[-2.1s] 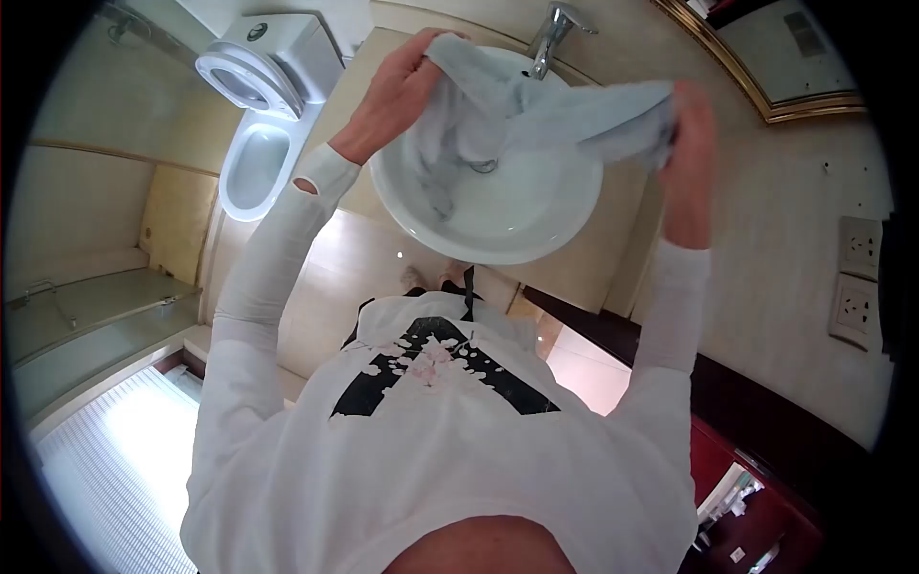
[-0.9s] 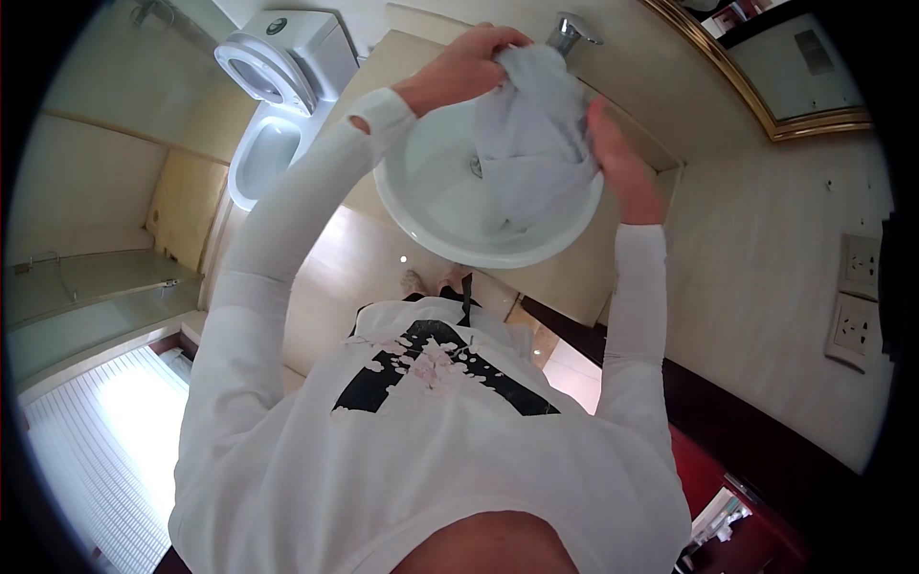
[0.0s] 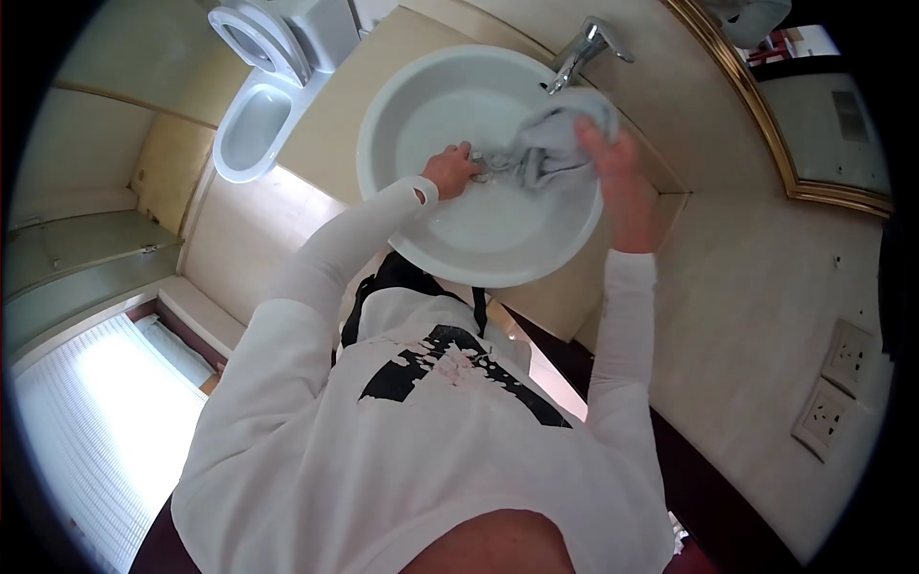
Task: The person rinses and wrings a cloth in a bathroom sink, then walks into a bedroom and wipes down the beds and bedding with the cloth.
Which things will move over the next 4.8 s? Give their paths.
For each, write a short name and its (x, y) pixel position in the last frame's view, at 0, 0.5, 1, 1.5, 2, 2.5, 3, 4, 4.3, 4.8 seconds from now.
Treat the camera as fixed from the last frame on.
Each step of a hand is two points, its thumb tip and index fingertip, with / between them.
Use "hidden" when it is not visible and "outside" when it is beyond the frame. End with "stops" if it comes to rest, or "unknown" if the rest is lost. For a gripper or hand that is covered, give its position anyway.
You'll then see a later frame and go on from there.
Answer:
light gray-blue cloth: (553, 143) (547, 147) (516, 135) (503, 140) (504, 140) (512, 126) (487, 132) (464, 101) (470, 116) (496, 111)
left hand: (465, 177)/(475, 177) (488, 181)/(486, 177) (487, 97)/(491, 113) (485, 101)/(500, 112) (488, 103)/(499, 117) (497, 88)/(505, 111) (473, 99)/(487, 117) (463, 71)/(475, 102) (473, 88)/(486, 105) (484, 78)/(466, 67)
right hand: (581, 122)/(576, 125) (581, 127)/(579, 119) (532, 158)/(554, 150) (480, 102)/(483, 101) (494, 104)/(494, 107) (556, 135)/(542, 131) (488, 112)/(497, 104) (473, 95)/(486, 94) (498, 102)/(508, 104) (500, 140)/(523, 131)

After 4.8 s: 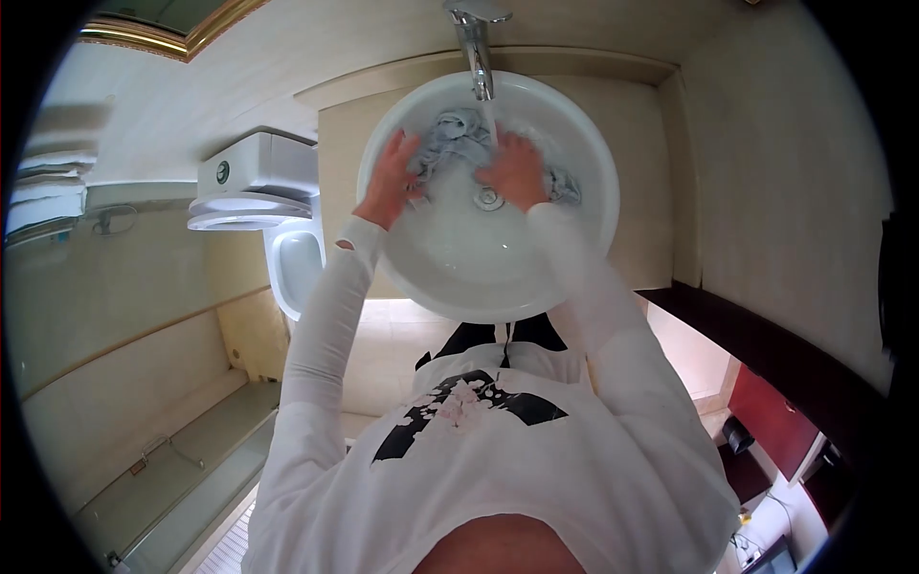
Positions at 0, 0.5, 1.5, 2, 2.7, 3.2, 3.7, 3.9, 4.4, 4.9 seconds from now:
light gray-blue cloth: (459, 143) (414, 182) (438, 198) (441, 177) (470, 179) (473, 201) (504, 176) (507, 177) (494, 211) (542, 157)
left hand: (418, 136)/(403, 130) (407, 176)/(427, 170) (418, 180)/(440, 175) (439, 199)/(419, 158) (430, 172)/(406, 162) (440, 169)/(440, 162) (390, 138)/(427, 139) (410, 173)/(437, 179) (451, 206)/(465, 188) (424, 123)/(441, 135)
right hand: (486, 161)/(499, 137) (408, 174)/(419, 163) (440, 151)/(445, 135) (455, 173)/(453, 157) (513, 149)/(534, 134) (499, 160)/(498, 150) (581, 143)/(581, 98) (586, 150)/(600, 112) (530, 147)/(529, 99) (585, 33)/(618, 63)

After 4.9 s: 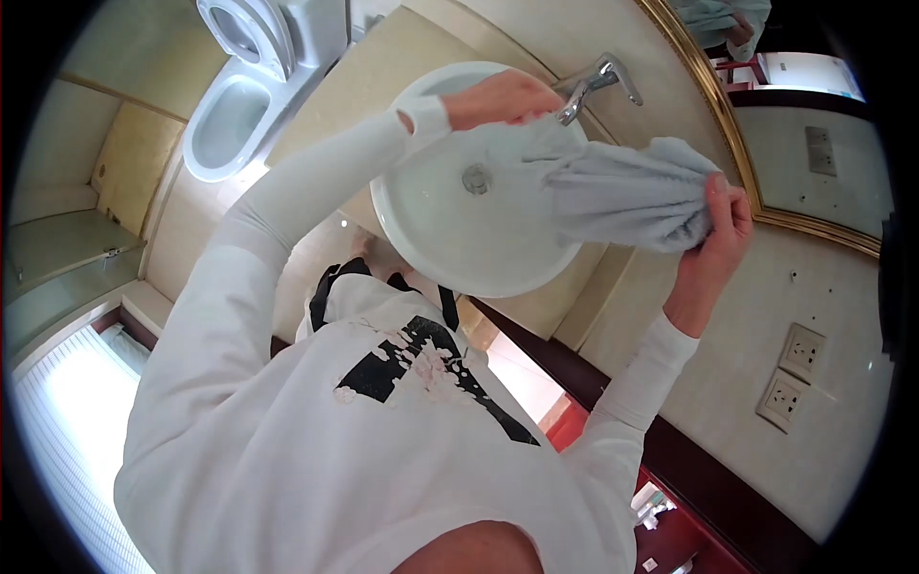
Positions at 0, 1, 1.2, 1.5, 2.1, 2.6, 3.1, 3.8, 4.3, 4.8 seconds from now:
light gray-blue cloth: (625, 194) (597, 144) (540, 147) (518, 152) (536, 128) (544, 124) (562, 133) (525, 201) (516, 180) (508, 182)
left hand: (559, 107)/(544, 120) (481, 185)/(482, 177) (511, 168)/(506, 149) (499, 172)/(484, 126) (497, 78)/(521, 49) (487, 158)/(510, 95) (553, 128)/(561, 96) (506, 179)/(498, 158) (522, 133)/(529, 173) (526, 210)/(532, 201)
right hand: (715, 179)/(712, 197) (671, 139)/(669, 159) (586, 146)/(586, 160) (559, 170)/(550, 170) (588, 134)/(586, 135) (600, 125)/(612, 136) (625, 183)/(598, 169) (567, 209)/(562, 184) (485, 221)/(503, 195) (450, 213)/(451, 203)

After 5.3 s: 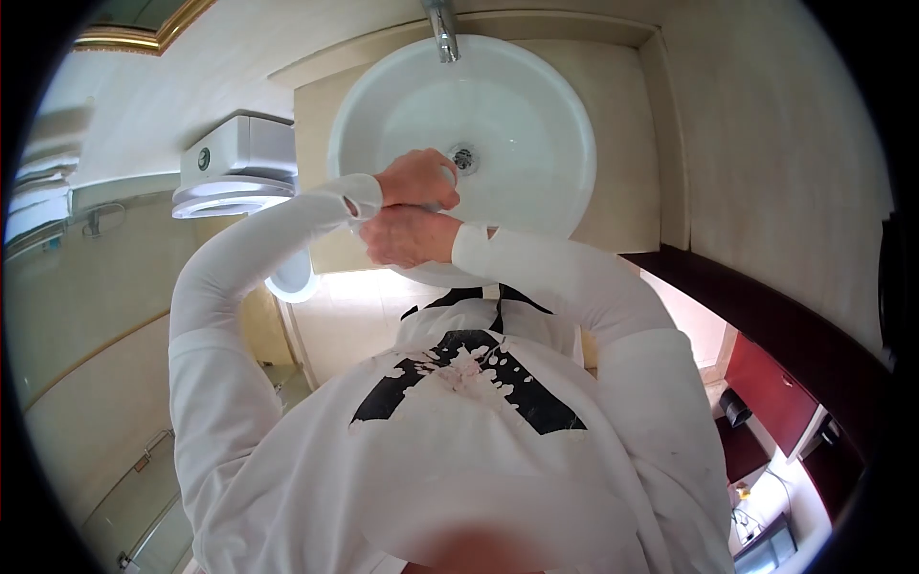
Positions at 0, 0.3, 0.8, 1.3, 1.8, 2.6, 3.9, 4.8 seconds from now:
light gray-blue cloth: (414, 205) (397, 184) (355, 238) (359, 240) (359, 243) hidden (360, 243) (359, 244)
left hand: (445, 203)/(444, 191) (412, 163)/(406, 155) (324, 217)/(319, 209) (329, 228)/(325, 218) (330, 229)/(329, 219) unknown
right hand: (391, 249)/(401, 247) (409, 257)/(394, 253) (486, 224)/(466, 200) (504, 234)/(493, 201) (483, 223)/(477, 195) (469, 221)/(463, 196) (487, 242)/(460, 230) (417, 230)/(392, 211)

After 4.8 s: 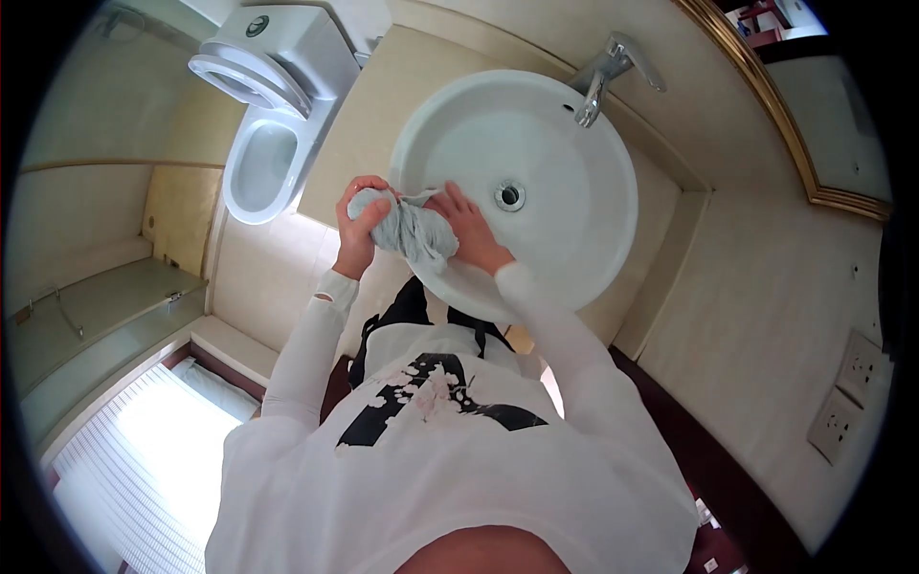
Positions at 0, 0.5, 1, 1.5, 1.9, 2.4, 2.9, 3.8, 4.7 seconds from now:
chrome faucet lever: (640, 62) (640, 62) (640, 62) (640, 62) (640, 62) (640, 62) (640, 62) (640, 62) (622, 53)
left hand: (383, 203)/(382, 186) (384, 204)/(385, 185) (359, 200)/(368, 183) (368, 210)/(376, 189) (368, 206)/(377, 187) stops
right hand: (437, 233)/(426, 204) (594, 214)/(590, 181) (422, 196)/(415, 187) (421, 137)/(442, 120) (492, 277)/(479, 250) (547, 136)/(528, 113) (473, 294)/(462, 277) (448, 272)/(444, 266) (622, 75)/(636, 52)

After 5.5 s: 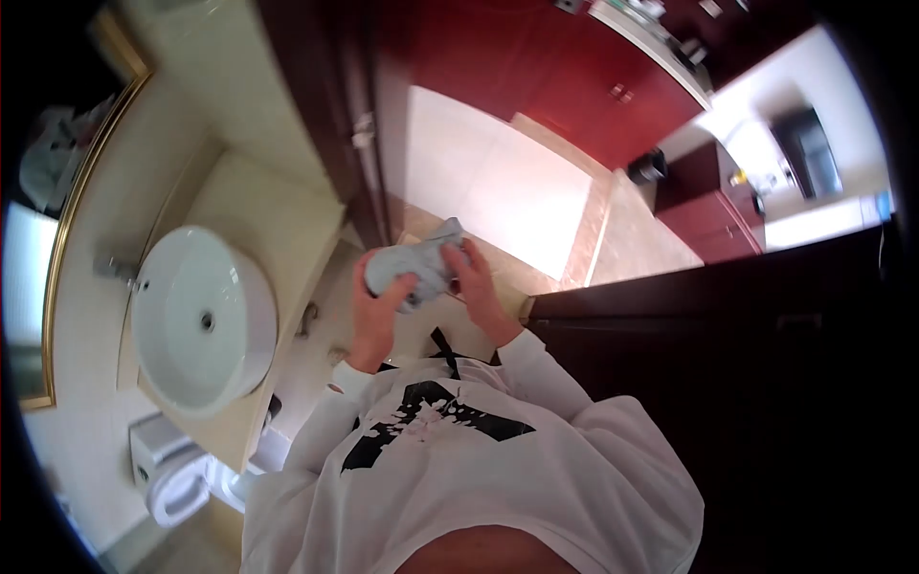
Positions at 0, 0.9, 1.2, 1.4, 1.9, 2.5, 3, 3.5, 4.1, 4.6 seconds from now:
light gray-blue cloth: (412, 268) (565, 142) (604, 134) (670, 113) (722, 156) (748, 247) (769, 341) (767, 382) (783, 403) (767, 428)
left hand: (394, 276)/(381, 256) (547, 115)/(563, 129) (595, 116)/(606, 123) (667, 100)/(678, 115) (705, 146)/(707, 163) (737, 218)/(732, 231) (784, 326)/(780, 329) (784, 365)/(781, 365) (792, 390)/(791, 391) (777, 412)/(773, 413)
right hand: (445, 255)/(440, 250) (601, 155)/(598, 178) (648, 157)/(642, 165) (660, 163)/(663, 166) (748, 176)/(740, 170) (773, 278)/(771, 277) (768, 382)/(762, 381) (765, 417)/(757, 424) (778, 433)/(776, 436) (760, 447)/(756, 448)

